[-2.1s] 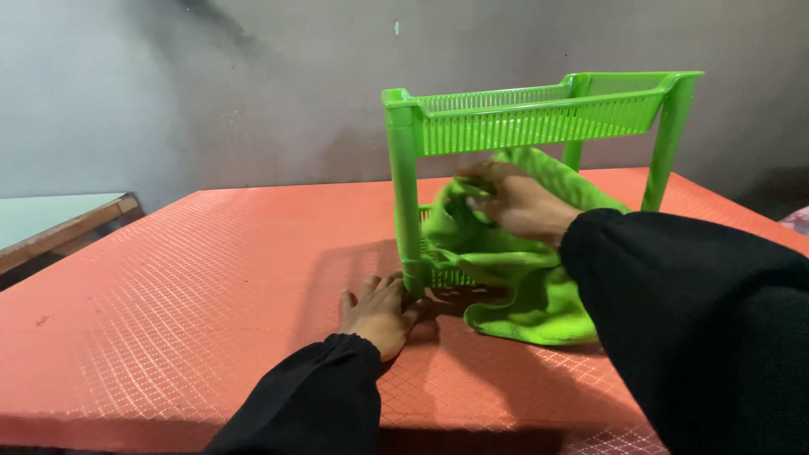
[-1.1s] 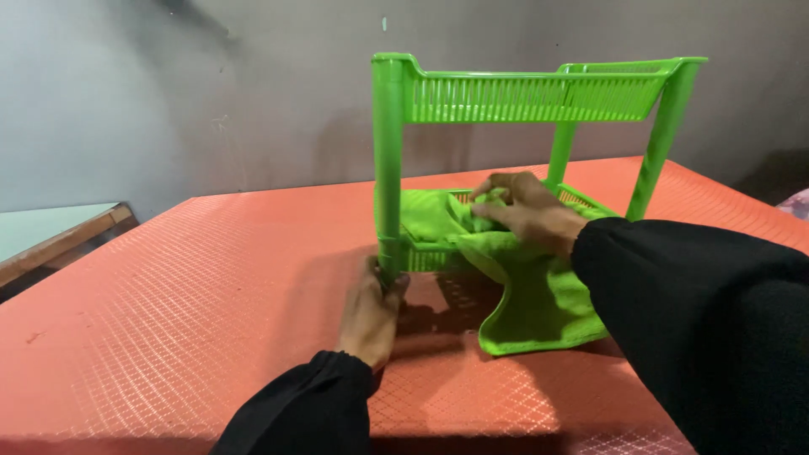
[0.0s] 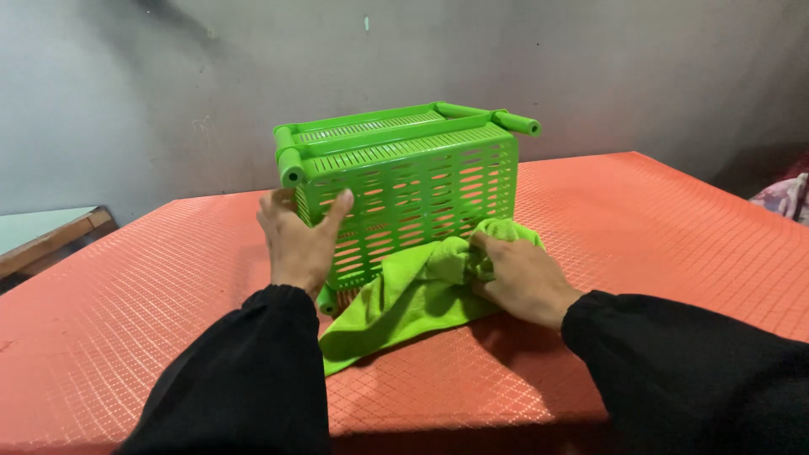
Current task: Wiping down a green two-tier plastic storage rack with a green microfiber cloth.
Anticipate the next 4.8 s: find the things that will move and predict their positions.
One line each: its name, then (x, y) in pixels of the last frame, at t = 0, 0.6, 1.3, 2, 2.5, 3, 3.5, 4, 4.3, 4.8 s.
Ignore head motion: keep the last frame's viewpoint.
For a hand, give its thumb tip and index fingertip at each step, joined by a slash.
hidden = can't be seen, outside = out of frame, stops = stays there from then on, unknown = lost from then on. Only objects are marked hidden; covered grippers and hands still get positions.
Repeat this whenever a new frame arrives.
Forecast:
green two-tier plastic rack: (404, 196) (381, 201) (363, 196) (387, 190) (391, 193) (376, 192) (404, 200) (428, 196) stops
green microfiber cloth: (430, 284) (497, 234) (453, 204) (481, 251) (433, 237) (451, 234) (555, 257) (551, 221) (434, 254) (490, 232)
left hand: (342, 195)/(294, 195) (316, 236)/(279, 229) (391, 267)/(410, 249) (309, 263)/(286, 235) (400, 267)/(402, 254) (395, 294)/(415, 273) (312, 263)/(255, 239) (332, 283)/(332, 271) (356, 293)/(356, 281) (369, 292)/(366, 287)
right hand: (473, 283)/(475, 234) (502, 204)/(507, 180) (392, 252)/(388, 178) (453, 310)/(430, 247) (428, 212)/(427, 171) (399, 262)/(452, 193) (495, 227)/(515, 193) (495, 219)/(489, 192) (372, 258)/(360, 241) (465, 237)/(475, 186)

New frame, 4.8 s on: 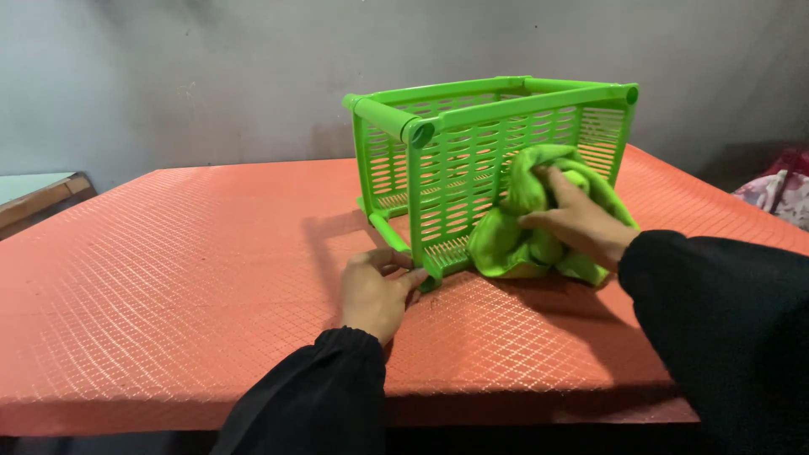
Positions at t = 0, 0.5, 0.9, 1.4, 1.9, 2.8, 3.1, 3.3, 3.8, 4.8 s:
green two-tier plastic rack: (487, 174) (445, 172) (444, 169) (455, 168) (456, 167) (437, 166) (496, 167) (471, 166) (433, 166) (427, 172)
green microfiber cloth: (546, 217) (538, 249) (595, 198) (586, 231) (521, 235) (571, 246) (666, 207) (629, 212) (504, 231) (598, 230)
left hand: (422, 273)/(417, 269) (466, 264)/(460, 255) (390, 241)/(333, 206) (390, 259)/(378, 238) (443, 267)/(443, 257) (438, 242)/(446, 234) (352, 222)/(344, 217) (393, 216)/(359, 207) (397, 225)/(397, 223) (357, 225)/(344, 214)
right hand: (521, 222)/(530, 169) (476, 215)/(468, 187) (544, 171)/(577, 159) (522, 254)/(522, 227) (478, 183)/(486, 179) (499, 238)/(563, 176) (598, 207)/(626, 172) (578, 220)/(595, 176) (456, 253)/(448, 203) (531, 271)/(531, 244)

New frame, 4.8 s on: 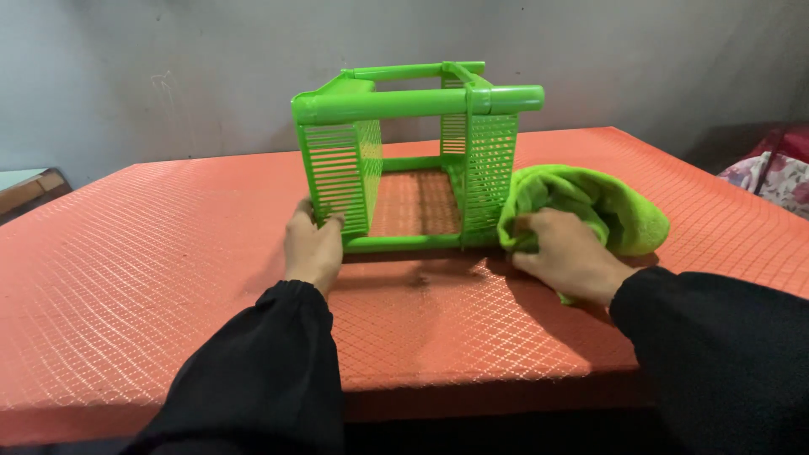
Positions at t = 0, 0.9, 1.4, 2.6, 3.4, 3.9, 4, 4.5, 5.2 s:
green two-tier plastic rack: (411, 158) (447, 161) (459, 158) (469, 164) (422, 159) (412, 152) (417, 156) (429, 153) (435, 149)
green microfiber cloth: (582, 215) (513, 226) (608, 238) (568, 219) (545, 244) (560, 238) (569, 264) (605, 271) (540, 235)
left hand: (339, 212)/(326, 201) (440, 261)/(446, 247) (342, 205)/(280, 191) (388, 256)/(383, 250) (376, 238)/(354, 211) (353, 230)/(311, 194) (344, 238)/(310, 205) (404, 256)/(373, 255) (430, 267)/(433, 253)
right hand: (515, 257)/(515, 230) (434, 201)/(496, 137) (544, 188)/(565, 163) (523, 208)/(526, 177) (459, 225)/(457, 225) (518, 255)/(507, 199) (532, 247)/(526, 214) (558, 229)/(540, 202) (483, 173)/(468, 168)

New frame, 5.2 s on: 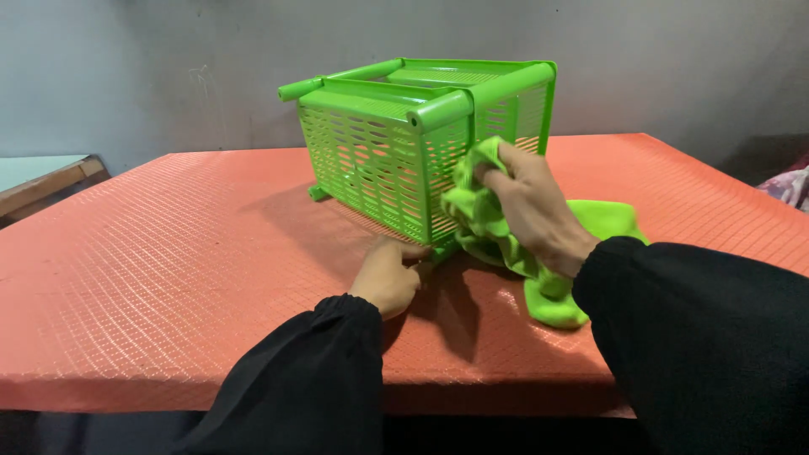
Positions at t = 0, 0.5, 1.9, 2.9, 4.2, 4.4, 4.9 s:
green two-tier plastic rack: (427, 149) (421, 153) (450, 155) (418, 143) (421, 121) stops
green microfiber cloth: (531, 234) (536, 232) (610, 208) (482, 230) (519, 230) (516, 227) (515, 219)
left hand: (424, 267)/(427, 253) (479, 283)/(481, 273) (347, 241)/(318, 219) (408, 248)/(411, 243) (78, 160)/(114, 167) (195, 203)/(205, 204) (148, 176)/(162, 177)
right hand: (474, 173)/(459, 168) (467, 213)/(544, 160) (566, 183)/(617, 137) (445, 226)/(453, 178) (455, 267)/(458, 207) (454, 267)/(455, 206) (451, 257)/(448, 192)

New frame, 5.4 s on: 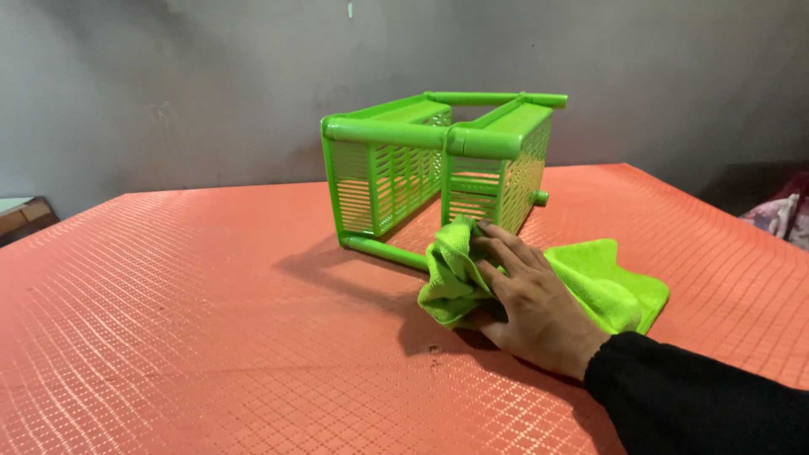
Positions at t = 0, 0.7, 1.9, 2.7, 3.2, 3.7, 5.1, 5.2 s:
green two-tier plastic rack: (436, 179) (436, 179) (410, 179) (441, 200) (458, 197) (446, 199) (476, 195) (477, 197)
green microfiber cloth: (533, 281) (533, 282) (535, 283) (574, 313) (513, 313) (515, 268) (496, 298) (530, 292)
left hand: (140, 254)/(155, 255) (245, 202)/(254, 213) (326, 249)/(286, 214) (360, 292)/(351, 277) (399, 308)/(400, 286) (457, 313)/(456, 296) (411, 300)/(386, 263) (409, 302)/(387, 287)
right hand: (466, 322)/(467, 258) (478, 316)/(473, 265) (521, 233)/(507, 214) (543, 319)/(553, 251) (490, 312)/(484, 276) (494, 271)/(515, 215) (477, 302)/(448, 260) (506, 292)/(479, 253)

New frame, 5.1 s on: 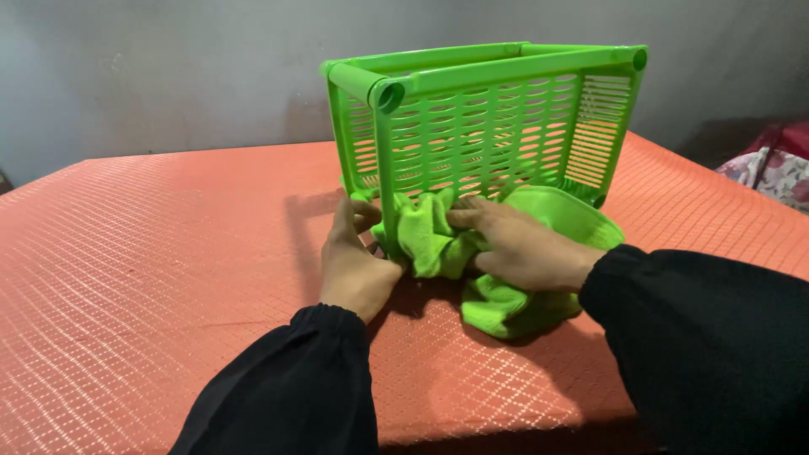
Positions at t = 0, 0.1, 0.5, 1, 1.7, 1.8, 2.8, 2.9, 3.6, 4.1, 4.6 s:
green two-tier plastic rack: (480, 145) (481, 147) (465, 151) (427, 156) (464, 149) (453, 150) (451, 157) (451, 157) (458, 153) (447, 153) (424, 146)
green microfiber cloth: (499, 253) (535, 246) (511, 263) (555, 273) (585, 232) (562, 259) (539, 279) (549, 275) (596, 230) (502, 250) (454, 249)
left hand: (411, 253)/(384, 215) (409, 256)/(385, 240) (444, 266)/(432, 254) (421, 232)/(389, 186) (400, 257)/(376, 228) (408, 264)/(399, 244) (448, 260)/(451, 244) (419, 242)/(420, 229) (330, 219)/(308, 208) (380, 249)/(379, 206) (388, 243)/(395, 224)
right hand: (480, 257)/(449, 214) (510, 246)/(482, 207) (494, 235)/(468, 197) (509, 215)/(504, 204) (564, 237)/(569, 168) (538, 254)/(530, 201) (515, 222)/(512, 190) (530, 222)/(519, 192) (606, 199)/(601, 186) (503, 239)/(539, 167) (457, 252)/(438, 186)

